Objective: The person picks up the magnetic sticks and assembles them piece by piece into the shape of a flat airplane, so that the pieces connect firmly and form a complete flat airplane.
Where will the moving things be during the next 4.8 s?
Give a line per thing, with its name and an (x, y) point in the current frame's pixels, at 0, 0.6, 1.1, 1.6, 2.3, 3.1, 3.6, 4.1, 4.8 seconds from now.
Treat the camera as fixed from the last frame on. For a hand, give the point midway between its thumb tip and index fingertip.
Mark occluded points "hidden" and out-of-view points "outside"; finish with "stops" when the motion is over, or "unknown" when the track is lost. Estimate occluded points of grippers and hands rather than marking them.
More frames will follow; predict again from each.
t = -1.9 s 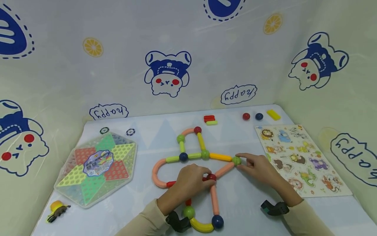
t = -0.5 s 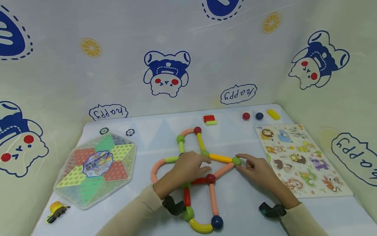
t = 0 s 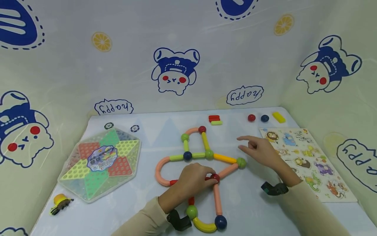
short light green magnetic stick: (216, 123) (217, 124) (229, 131) (253, 160) (254, 165) stops
right hand: (237, 144) (218, 125) (230, 133) (254, 161) (255, 167) (254, 168) (254, 169) (252, 164) (216, 120)

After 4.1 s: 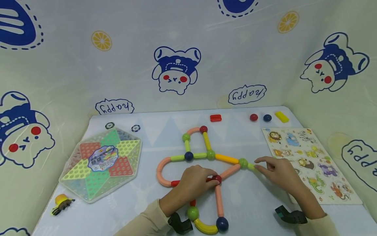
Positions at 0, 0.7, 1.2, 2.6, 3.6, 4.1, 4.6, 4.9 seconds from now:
short red magnetic stick: (216, 119) (216, 120) (223, 124) (253, 158) stops
red magnetic ball: (254, 117) (254, 117) (254, 117) (254, 117) (255, 116) (257, 133) (261, 152) (260, 152)
right hand: (254, 165) (217, 119) (224, 126) (254, 160) (254, 118) (257, 134) (262, 152) (261, 153)

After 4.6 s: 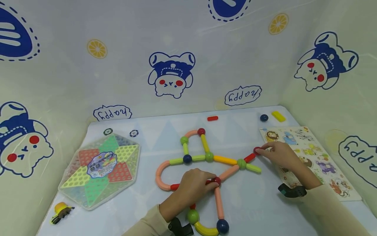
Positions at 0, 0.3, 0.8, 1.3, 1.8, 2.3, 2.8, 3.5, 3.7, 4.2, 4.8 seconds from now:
dark blue magnetic ball: (264, 118) (264, 118) (264, 118) (264, 117) (264, 121) (272, 158) (265, 170) stops
short red magnetic stick: (213, 118) (213, 118) (213, 118) (213, 118) (213, 118) (213, 118) (213, 118) (213, 118) (213, 118) (212, 119) (228, 120)
right hand: (259, 152) (258, 153) (265, 123) (265, 117) (266, 122) (273, 158) (266, 171) (236, 137) (219, 123) (211, 120) (229, 124)

